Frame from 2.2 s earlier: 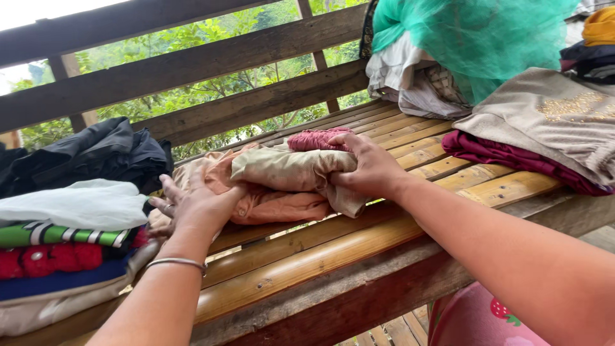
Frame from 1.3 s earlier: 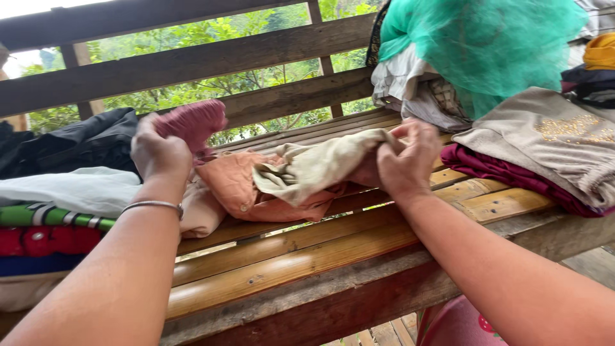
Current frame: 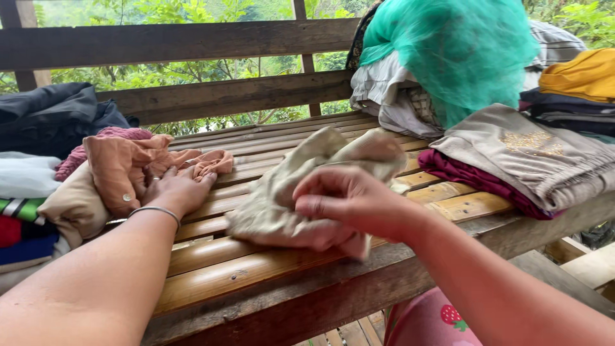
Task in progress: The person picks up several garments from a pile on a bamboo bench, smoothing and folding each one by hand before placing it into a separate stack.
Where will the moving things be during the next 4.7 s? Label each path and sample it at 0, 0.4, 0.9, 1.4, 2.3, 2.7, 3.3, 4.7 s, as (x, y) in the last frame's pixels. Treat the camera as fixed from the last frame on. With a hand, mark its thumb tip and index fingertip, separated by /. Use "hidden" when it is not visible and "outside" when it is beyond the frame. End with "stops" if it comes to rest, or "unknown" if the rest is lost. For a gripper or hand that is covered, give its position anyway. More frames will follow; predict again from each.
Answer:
beige polka-dot top: (293, 187) (315, 197) (316, 219) (378, 175) (353, 197) (313, 196) (302, 193) (305, 197)
orange buttoned garment: (142, 168) (164, 165) (211, 177) stops
plain tan garment: (75, 204) (129, 184) stops
left hand: (211, 176)/(191, 164) (218, 177)/(203, 171) (277, 178)/(273, 165) (308, 157)/(300, 160) (328, 161)/(331, 170) (268, 198)/(275, 169) (241, 172)/(221, 147) (269, 152)/(266, 151)
right hand: (309, 209)/(306, 201) (382, 142)/(381, 139) (346, 185)/(343, 187) (398, 137)/(415, 106) (338, 168)/(326, 166) (376, 168)/(373, 142) (355, 160)/(354, 140) (377, 150)/(365, 142)

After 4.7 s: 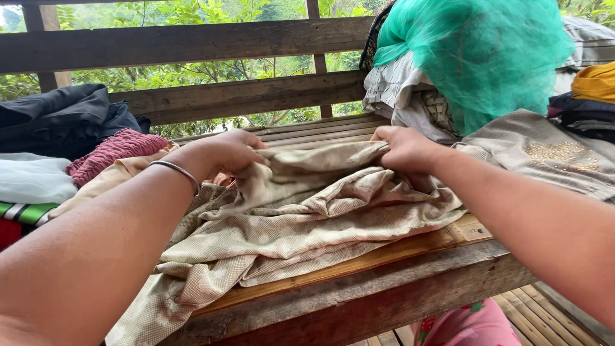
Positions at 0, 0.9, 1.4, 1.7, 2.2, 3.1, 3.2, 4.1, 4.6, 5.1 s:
beige polka-dot top: (307, 207) (309, 177) (321, 183) (336, 180) (330, 191) (334, 195) (335, 190) (348, 169) (330, 170) (331, 178)
left hand: (270, 159)/(268, 157) (289, 185)/(274, 178) (257, 191)/(255, 178) (301, 187)/(302, 159) (294, 125)/(297, 128) (274, 201)/(272, 187) (274, 191)/(271, 184) (412, 220)/(377, 127) (328, 98)/(353, 84) (283, 136)/(280, 136)
right hand: (385, 159)/(374, 150) (355, 187)/(359, 146) (394, 171)/(397, 153) (406, 155)/(410, 154) (388, 182)/(383, 158) (465, 180)/(453, 171) (474, 167)/(461, 159) (383, 151)/(370, 164) (440, 198)/(427, 191) (436, 189)/(430, 176)

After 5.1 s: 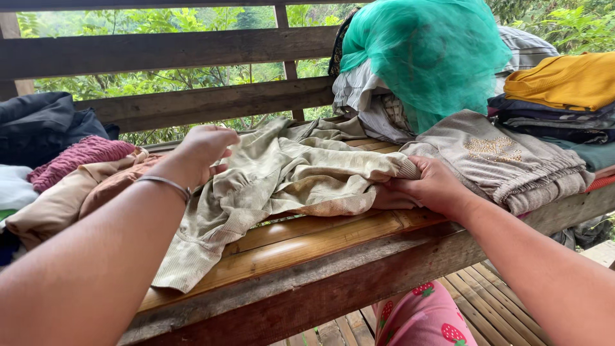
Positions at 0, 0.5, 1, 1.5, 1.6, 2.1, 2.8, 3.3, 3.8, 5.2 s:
beige polka-dot top: (288, 178) (280, 179) (286, 178) (266, 140) (259, 140) (271, 181) (263, 157) (234, 101) (248, 156) (237, 185)
left hand: (240, 138)/(238, 138) (236, 194)/(223, 218) (198, 164)/(199, 168) (86, 100)/(93, 104) (75, 95)/(80, 101) (174, 182)/(173, 183) (216, 148)/(222, 152) (121, 66)/(128, 66) (129, 147)/(139, 158) (110, 204)/(104, 215)
right hand: (387, 184)/(382, 172) (389, 185)/(389, 171) (405, 199)/(389, 185) (443, 89)/(434, 84) (428, 104)/(415, 100) (397, 154)/(387, 151) (310, 129)/(299, 145) (323, 68)/(315, 65) (368, 126)/(371, 132) (294, 184)/(295, 165)

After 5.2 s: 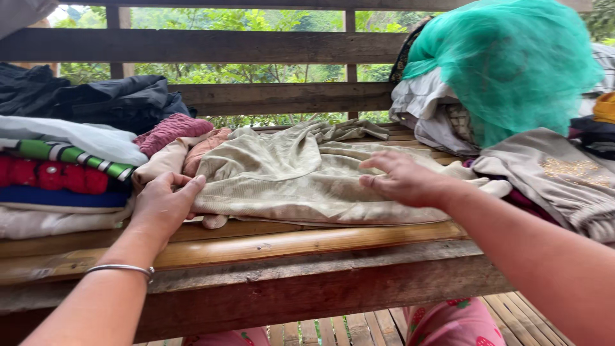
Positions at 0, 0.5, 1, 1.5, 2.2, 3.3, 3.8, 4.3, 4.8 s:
beige polka-dot top: (307, 178) (305, 181) (280, 193) (317, 186) (326, 177) (328, 175) (328, 166) (324, 176) (336, 175)
left hand: (201, 179)/(194, 188) (201, 183)/(177, 171) (201, 188)/(187, 160) (182, 201)/(204, 182) (194, 181)/(191, 180) (236, 143)/(229, 142) (229, 141)/(221, 140) (227, 148)/(227, 144) (232, 199)/(239, 176)
right hand: (364, 183)/(365, 165) (333, 166)/(330, 155) (218, 177)/(177, 150) (292, 162)/(294, 158) (336, 145)/(338, 134) (367, 131)/(378, 123) (395, 115)/(399, 104) (445, 182)/(427, 168) (481, 195)/(469, 186)

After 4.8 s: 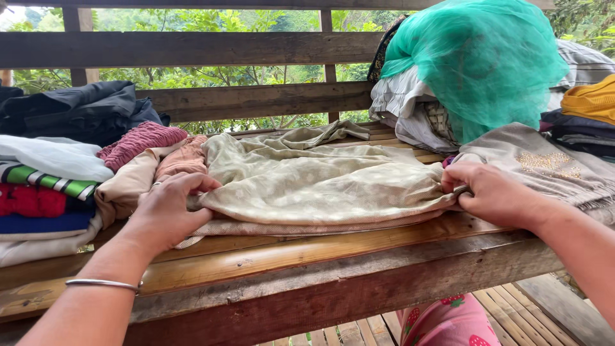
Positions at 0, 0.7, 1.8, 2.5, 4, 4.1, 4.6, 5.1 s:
beige polka-dot top: (317, 183) (314, 185) (308, 187) (322, 187) (304, 188) (314, 188) (318, 192) (311, 190)
left hand: (208, 212)/(215, 188) (197, 212)/(204, 196) (190, 175)/(188, 165) (255, 173)/(248, 156) (208, 153)/(208, 146) (219, 146)/(217, 136) (250, 146)/(233, 136) (223, 124)/(227, 129)
right hand: (462, 197)/(450, 188) (380, 202)/(381, 176) (374, 208)/(373, 181) (378, 207)/(377, 181) (372, 168)/(371, 160) (374, 152)/(373, 143) (382, 149)/(379, 137) (390, 140)/(394, 135)

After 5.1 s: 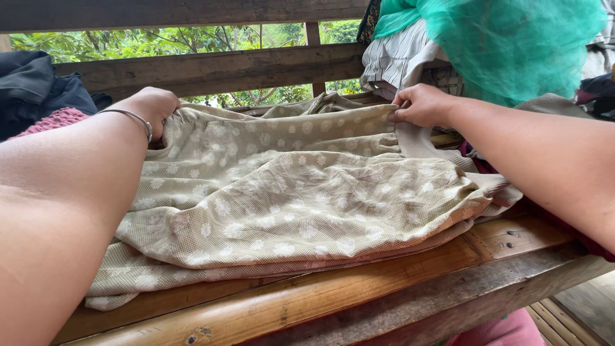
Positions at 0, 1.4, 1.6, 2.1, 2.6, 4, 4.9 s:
beige polka-dot top: (293, 187) (307, 202) (313, 202) (297, 201) (300, 212) (277, 214) (276, 212)
left hand: (175, 107)/(182, 112) (253, 126)/(242, 130) (263, 147)/(238, 146) (210, 57)/(238, 74) (274, 246)/(266, 229) (105, 119)/(108, 112) (85, 101)/(75, 111)
right hand: (390, 121)/(394, 115) (415, 210)/(410, 177) (410, 215)/(404, 181) (403, 214)/(400, 178) (405, 214)/(401, 178) (391, 169)/(392, 152) (391, 172)/(391, 158)

